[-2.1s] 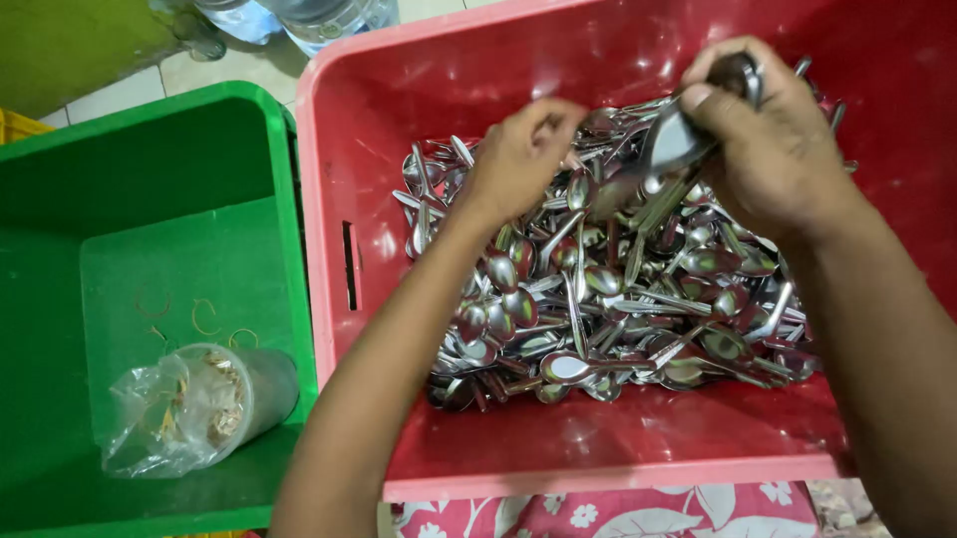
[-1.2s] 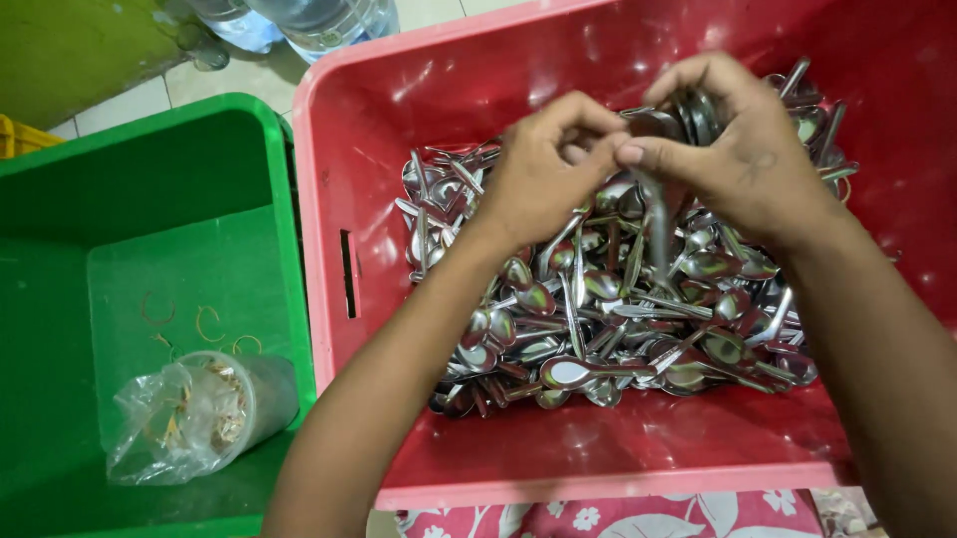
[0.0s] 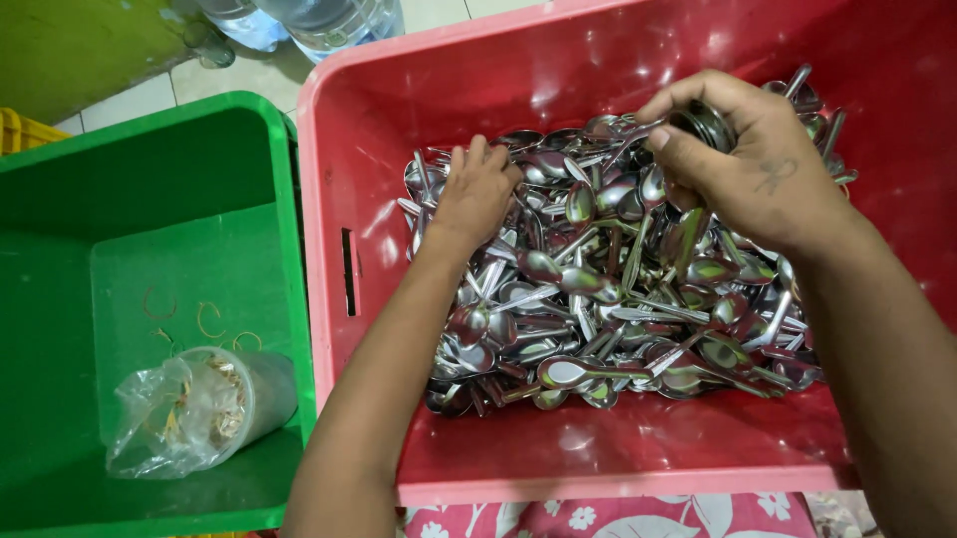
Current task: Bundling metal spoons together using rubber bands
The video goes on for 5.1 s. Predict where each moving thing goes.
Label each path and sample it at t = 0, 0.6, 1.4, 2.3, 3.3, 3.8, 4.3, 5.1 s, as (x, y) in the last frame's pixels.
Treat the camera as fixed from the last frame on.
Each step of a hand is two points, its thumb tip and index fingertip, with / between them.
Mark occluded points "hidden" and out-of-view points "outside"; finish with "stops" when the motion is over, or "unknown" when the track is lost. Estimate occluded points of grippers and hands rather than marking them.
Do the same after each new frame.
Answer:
stack of metal soup spoons: (697, 157) (697, 153) (682, 187) (692, 170) (719, 121) (827, 94) (662, 185) (731, 159)
long oval metal spoon: hidden hidden hidden (545, 84) (581, 94) (531, 68) (589, 72) (573, 68)
left hand: (510, 196)/(510, 180) (548, 148)/(544, 124) (606, 199)/(611, 179) (567, 147)/(561, 140) (593, 164)/(591, 164) (542, 150)/(555, 132) (607, 175)/(585, 162) (592, 157)/(577, 141)
right hand: (652, 143)/(643, 126) (651, 144)/(653, 116) (648, 222)/(698, 218) (659, 145)/(671, 135) (675, 105)/(679, 89) (900, 29)/outside (603, 191)/(618, 189) (745, 99)/(723, 58)

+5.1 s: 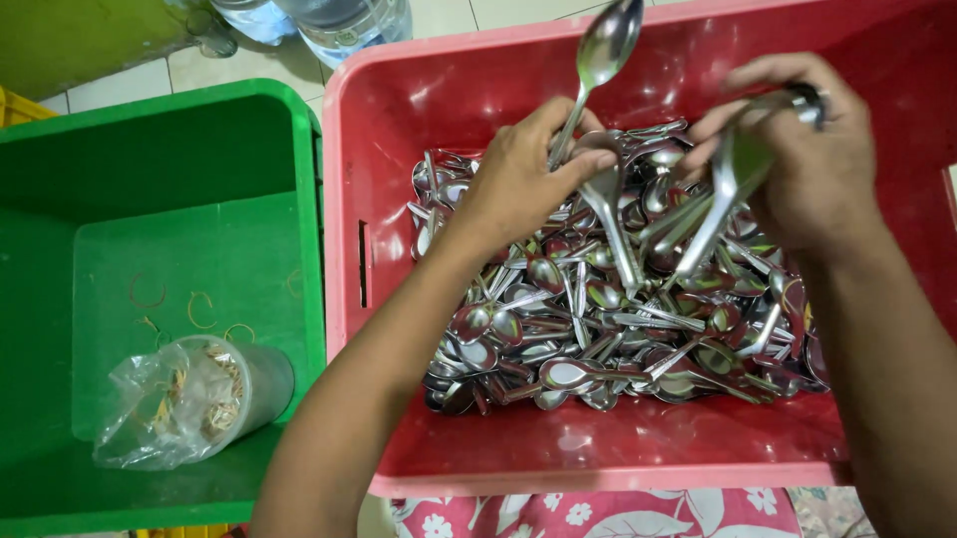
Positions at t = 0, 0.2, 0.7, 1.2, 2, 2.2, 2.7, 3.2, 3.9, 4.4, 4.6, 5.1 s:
stack of metal soup spoons: (736, 167) (684, 168) (744, 140) (784, 115) (776, 120) (772, 115) (752, 114) (675, 178) (854, 110) (865, 94) (856, 103) (809, 101)
left hand: (607, 157)/(593, 141) (636, 158)/(609, 148) (546, 214)/(526, 244) (532, 172)/(542, 152) (605, 120)/(604, 122) (591, 134)/(560, 151) (545, 103)/(542, 100) (659, 135)/(662, 125) (573, 207)/(566, 197) (573, 156)/(574, 148) (574, 150)/(568, 133) (599, 113)/(600, 116)
right hand: (751, 113)/(735, 73) (638, 189)/(637, 147) (734, 104)/(738, 68) (750, 78)/(776, 45) (799, 64)/(817, 7) (763, 65)/(774, 27) (702, 116)/(721, 75) (660, 159)/(655, 136) (900, 50)/(905, 23) (903, 44)/outside (913, 32)/(921, 1) (782, 52)/(823, 38)

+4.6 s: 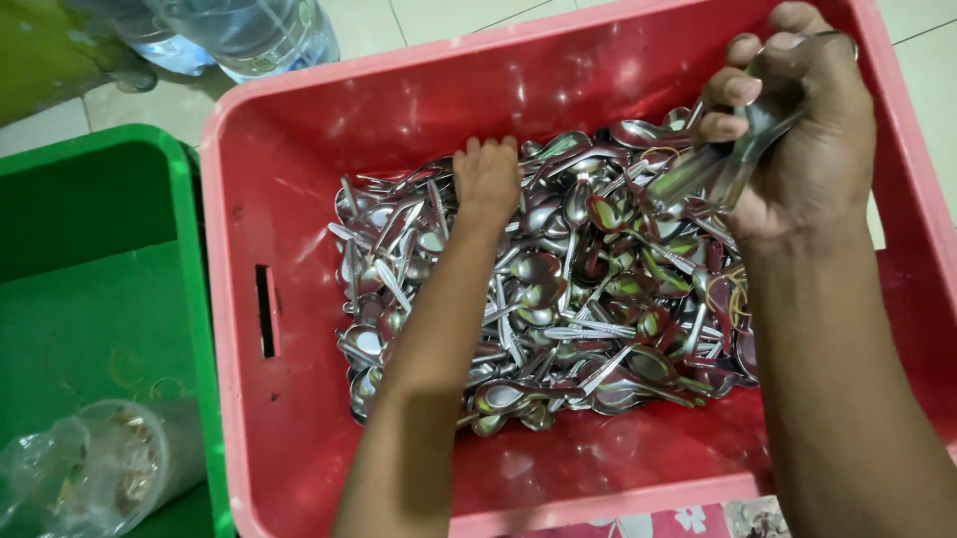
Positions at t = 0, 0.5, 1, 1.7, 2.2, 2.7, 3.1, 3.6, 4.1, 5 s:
stack of metal soup spoons: (748, 120) (703, 120) (729, 91) (705, 122) (646, 164) (651, 154) (785, 91) (767, 117) (668, 198) (529, 372)
left hand: (513, 169)/(505, 153) (515, 139)/(519, 141) (597, 77)/(595, 121) (527, 144)/(522, 146) (601, 228)/(568, 233) (648, 114)/(619, 148) (592, 131)/(578, 151) (613, 147)/(607, 164) (540, 214)/(519, 208) (515, 295)/(496, 269)
right hand: (788, 47)/(793, 14) (666, 74)/(709, 56) (726, 71)/outside (665, 81)/(707, 59) (639, 133)/(661, 93) (629, 142)/(641, 94) (822, 60)/outside (786, 94)/(803, 23) (613, 219)/(644, 152) (493, 370)/(506, 297)

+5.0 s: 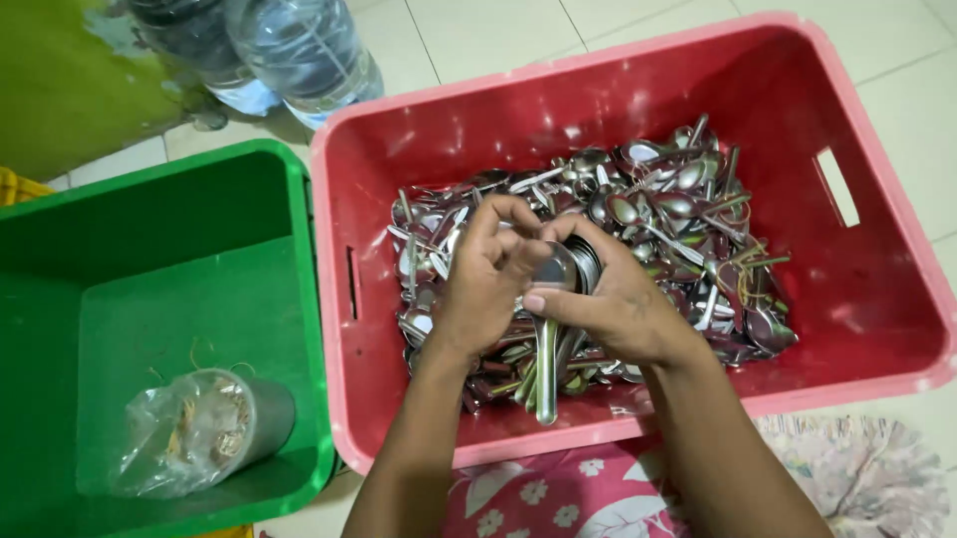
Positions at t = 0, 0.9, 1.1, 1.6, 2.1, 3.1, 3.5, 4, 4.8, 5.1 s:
stack of metal soup spoons: (556, 306) (642, 282) (639, 274) (681, 262) (645, 259) (595, 301) (659, 288) (715, 276) (590, 305) (585, 308)
left hand: (548, 241)/(533, 227) (420, 336)/(441, 312) (486, 263)/(490, 243) (667, 286)/(714, 255) (701, 298)/(720, 260) (502, 189)/(544, 216) (735, 276)/(729, 254) (714, 258)/(704, 254) (540, 295)/(541, 287) (546, 288)/(542, 280)
right hand: (528, 305)/(538, 254) (634, 254)/(634, 207) (630, 244)/(644, 184) (655, 275)/(659, 203) (635, 284)/(624, 211) (596, 331)/(570, 251) (655, 316)/(627, 258) (689, 261)/(726, 186) (549, 305)/(549, 261) (545, 301)/(549, 255)

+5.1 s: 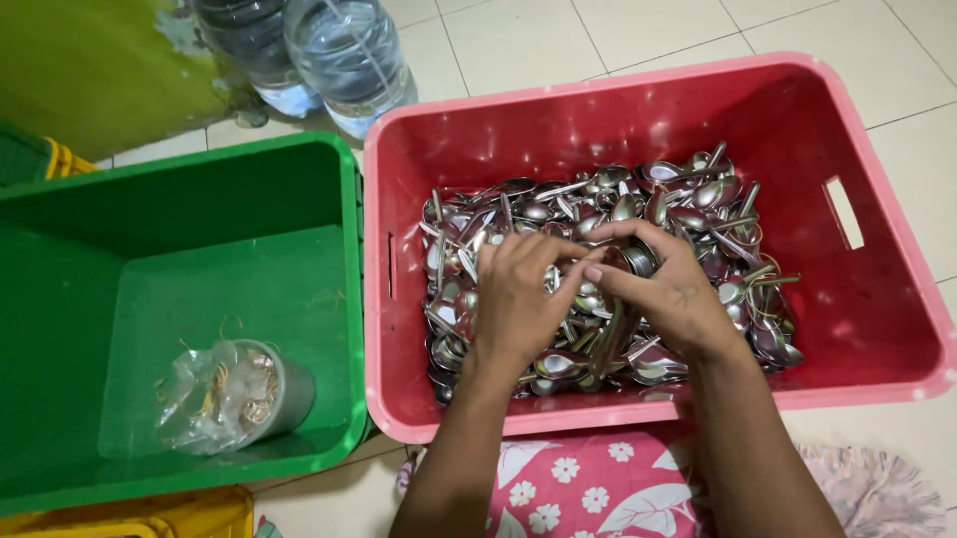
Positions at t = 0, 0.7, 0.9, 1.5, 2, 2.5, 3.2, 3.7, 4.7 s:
stack of metal soup spoons: (621, 284) (650, 266) (665, 263) (565, 265) (544, 276) (552, 248) (555, 260) (599, 279) (615, 285)
left hand: (585, 264)/(582, 256) (601, 260)/(620, 276) (604, 251)/(622, 271) (553, 228)/(568, 270) (571, 236)/(574, 272) (591, 241)/(599, 241) (575, 261)/(593, 223) (638, 285)/(615, 211) (610, 283)/(597, 283)
right hand: (584, 275)/(589, 235) (662, 230)/(675, 209) (662, 224)/(696, 172) (622, 244)/(621, 251) (577, 289)/(564, 314) (576, 282)/(552, 269) (604, 319)/(585, 315) (659, 279)/(646, 257) (583, 312)/(596, 240)

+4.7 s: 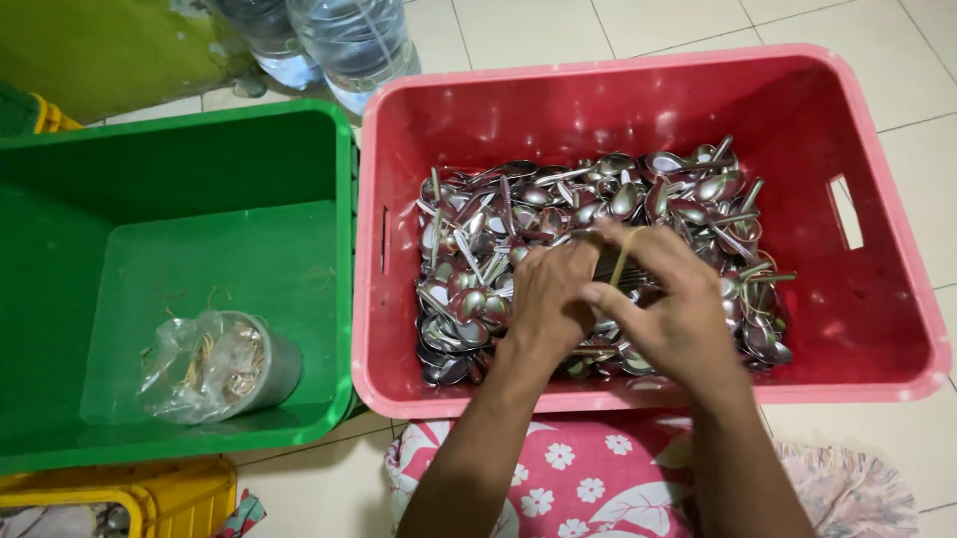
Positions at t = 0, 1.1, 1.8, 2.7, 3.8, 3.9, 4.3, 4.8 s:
stack of metal soup spoons: (613, 272) (643, 314) (510, 198) (578, 237) (575, 243) (586, 259) (584, 249) (541, 235)
yellow rubber band: (622, 257) (641, 287) (606, 248) (571, 245) (633, 243) (635, 248) (578, 248) (556, 263)
left hand: (608, 269)/(595, 268) (614, 332)/(607, 303) (553, 230)/(547, 214) (550, 270)/(544, 232) (552, 253)/(544, 226) (559, 267)/(558, 237) (567, 283)/(564, 238) (577, 264)/(565, 245)
right hand: (581, 294)/(598, 222) (664, 292)/(631, 282) (772, 256)/(763, 199) (634, 309)/(609, 321) (617, 260)/(627, 179) (628, 248)/(628, 189) (633, 261)/(641, 298) (621, 333)/(594, 341)

